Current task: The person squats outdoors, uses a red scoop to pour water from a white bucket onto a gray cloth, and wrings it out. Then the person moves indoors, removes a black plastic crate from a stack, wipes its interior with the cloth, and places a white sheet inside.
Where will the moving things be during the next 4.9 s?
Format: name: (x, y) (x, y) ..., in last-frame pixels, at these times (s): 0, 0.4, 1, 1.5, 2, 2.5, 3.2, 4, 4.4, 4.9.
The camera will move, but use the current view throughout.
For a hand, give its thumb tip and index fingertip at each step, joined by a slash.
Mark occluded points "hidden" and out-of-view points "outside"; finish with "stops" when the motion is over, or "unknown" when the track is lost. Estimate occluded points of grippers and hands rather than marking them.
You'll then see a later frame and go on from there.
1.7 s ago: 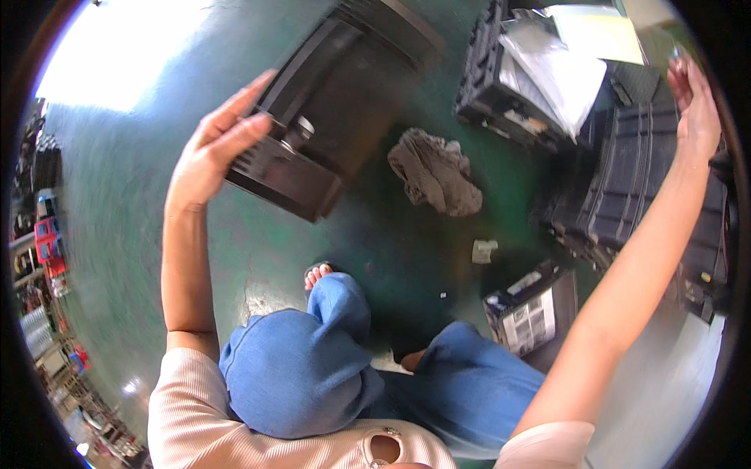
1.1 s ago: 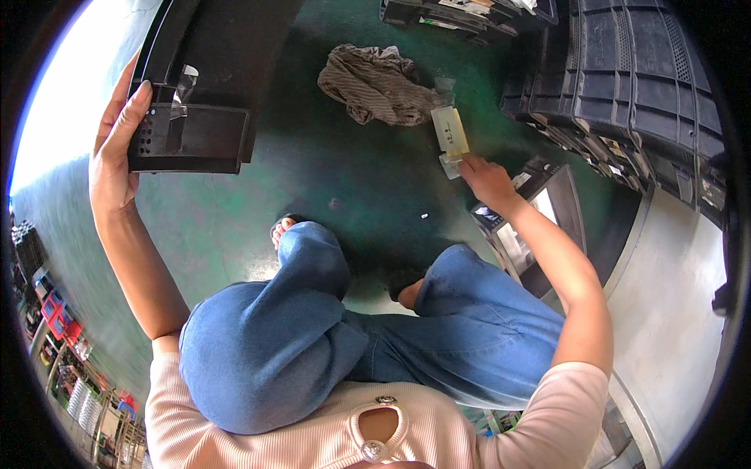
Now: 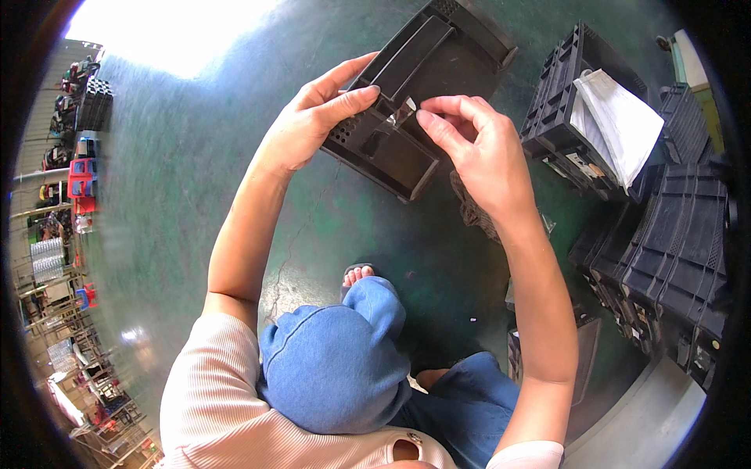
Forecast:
black plastic crate with smooth sides: (420, 100) (425, 98) (391, 128) (389, 124) (378, 108) (377, 111) (381, 118) (432, 157) (419, 147) (426, 163)
gray striped cloth: (472, 205) (472, 205) (472, 205) (472, 205) (472, 205) (472, 205) (472, 205) (490, 194) (586, 216) (408, 135)
yellow label with clear tape: (529, 256) (531, 257) (531, 257) (531, 257) (530, 258) (559, 245) (545, 257) stops
small strip of clear tape: (399, 115) (381, 178) hidden hidden hidden hidden hidden hidden hidden hidden
left hand: (375, 89)/(382, 61) (380, 90)/(385, 61) (349, 86)/(351, 60) (346, 83)/(344, 60) (328, 68)/(326, 52) (325, 68)/(324, 50) (325, 75)/(335, 60) (392, 154)/(399, 105) (459, 237)/(470, 196) (369, 119)/(357, 97)
right hand: (421, 117)/(429, 109) (399, 192)/(402, 192) (529, 288)/(531, 284) (520, 283)/(530, 281) (540, 233)/(550, 236) (579, 227)/(579, 228) (545, 273)/(545, 278) (494, 218)/(502, 194) (637, 238)/(630, 199) (454, 188)/(438, 144)

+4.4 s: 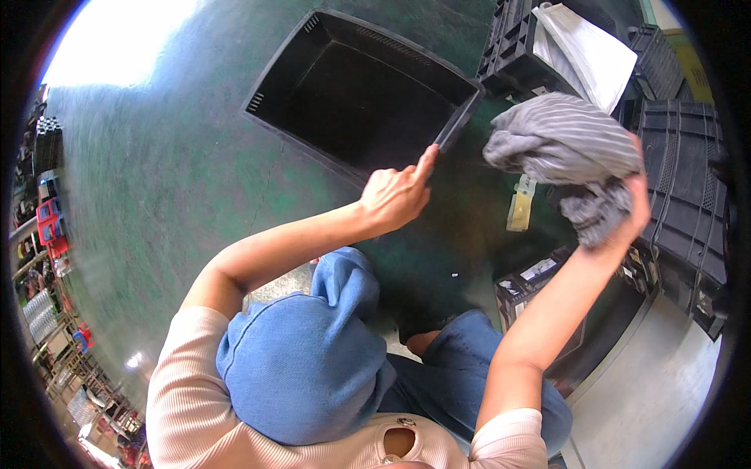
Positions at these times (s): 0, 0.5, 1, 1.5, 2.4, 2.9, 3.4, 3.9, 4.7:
black plastic crate with smooth sides: (364, 100) (376, 117) (379, 114) (386, 117) (390, 115) (400, 117) (404, 119) stops
gray striped cloth: (569, 152) (318, 77) (383, 82) (358, 82) (426, 110) (313, 130) (314, 156) (380, 175) (376, 60)
left hand: (423, 190)/(429, 144) (306, 81)/(291, 62) (307, 87)/(299, 69) (311, 86)/(306, 62) (312, 82)/(303, 62) (314, 80)/(308, 58) (314, 76)/(310, 56) (317, 95)/(316, 91) (336, 110)/(320, 95)
right hand: (626, 175)/(613, 132) (407, 138)/(382, 92) (419, 119)/(412, 102) (349, 119)/(350, 106) (439, 131)/(433, 114) (349, 175)/(341, 162) (329, 175)/(310, 176) (420, 198)/(398, 166) (410, 58)/(417, 45)

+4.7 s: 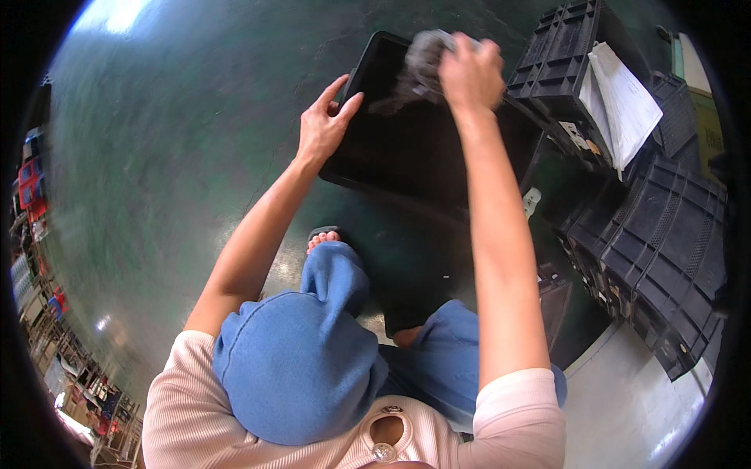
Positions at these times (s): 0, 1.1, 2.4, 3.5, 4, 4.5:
black plastic crate with smooth sides: (428, 127) (407, 107) (368, 39) (345, 45) (349, 51) (333, 54)
gray striped cloth: (428, 64) (484, 190) (377, 74) (444, 0) (416, 39) hidden
left hand: (360, 99)/(343, 77) (330, 55)/(311, 30) (378, 14)/outside outside outside outside
right hand: (448, 60)/(459, 48) (509, 179)/(510, 161) (375, 94)/(368, 81) (398, 2)/outside (401, 59)/(389, 47) outside

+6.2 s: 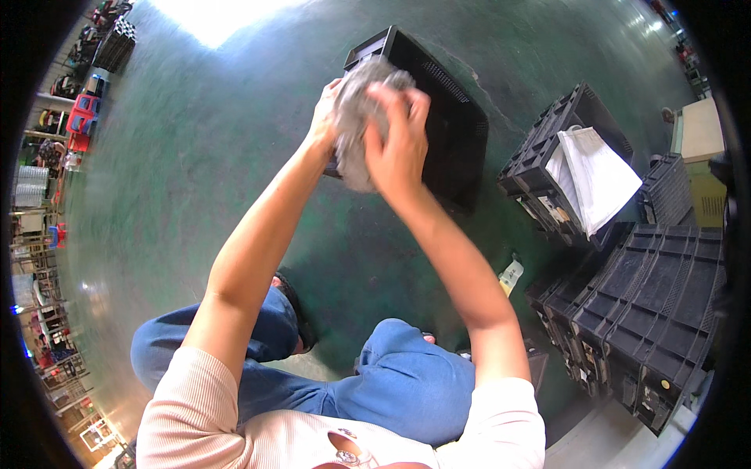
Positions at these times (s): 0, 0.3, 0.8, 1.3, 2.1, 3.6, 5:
black plastic crate with smooth sides: (422, 123) (424, 134) (410, 177) (410, 177) (418, 176) stops
gray striped cloth: (366, 117) (380, 94) (389, 152) (400, 168) (408, 195) (321, 309) (336, 309)
white foam sheet: (600, 176) (600, 176) (600, 176) (600, 176) (600, 176) (641, 120) (547, 157)
left hand: (382, 108)/(374, 89) (365, 95)/(367, 91) (323, 166)/(339, 164) (334, 165)/(327, 157) (378, 177)/(363, 140) (312, 283)/(326, 253) (332, 308)/(360, 272)
right hand: (370, 124)/(376, 96) (376, 95)/(389, 74) (409, 143)/(416, 125) (383, 190)/(377, 167) (402, 194)/(403, 174) (651, 179)/(650, 162) (464, 136)/(477, 132)

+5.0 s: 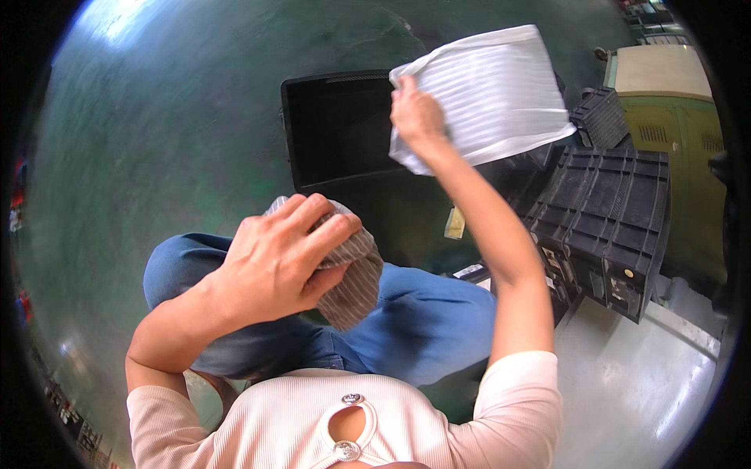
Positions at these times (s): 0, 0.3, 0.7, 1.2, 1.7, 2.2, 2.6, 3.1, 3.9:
black plastic crate with smooth sides: (358, 129) (358, 129) (358, 129) (358, 129) (358, 129) (274, 87) (223, 68) stops
gray striped cloth: (340, 264) (323, 252) (295, 233) (289, 227) (288, 225) (282, 238) (319, 254) (312, 241) (422, 177)
white foam sheet: (487, 100) (394, 117) (366, 127) (353, 126) (224, 74) stops
left hand: (333, 264)/(354, 225) (330, 277)/(351, 231) (307, 273)/(324, 225) (303, 271)/(320, 224) (308, 272)/(329, 227) (309, 269)/(320, 236) (322, 248)/(332, 217) (306, 223)/(308, 196) (437, 153)/(421, 137)
right hand: (402, 86)/(413, 80) (336, 106)/(347, 101) (350, 103)/(367, 99) (337, 140)/(366, 105) (377, 122)/(397, 97) (336, 116)/(358, 105) (384, 75)/(390, 57) (511, 116)/(515, 111) (457, 138)/(471, 123)

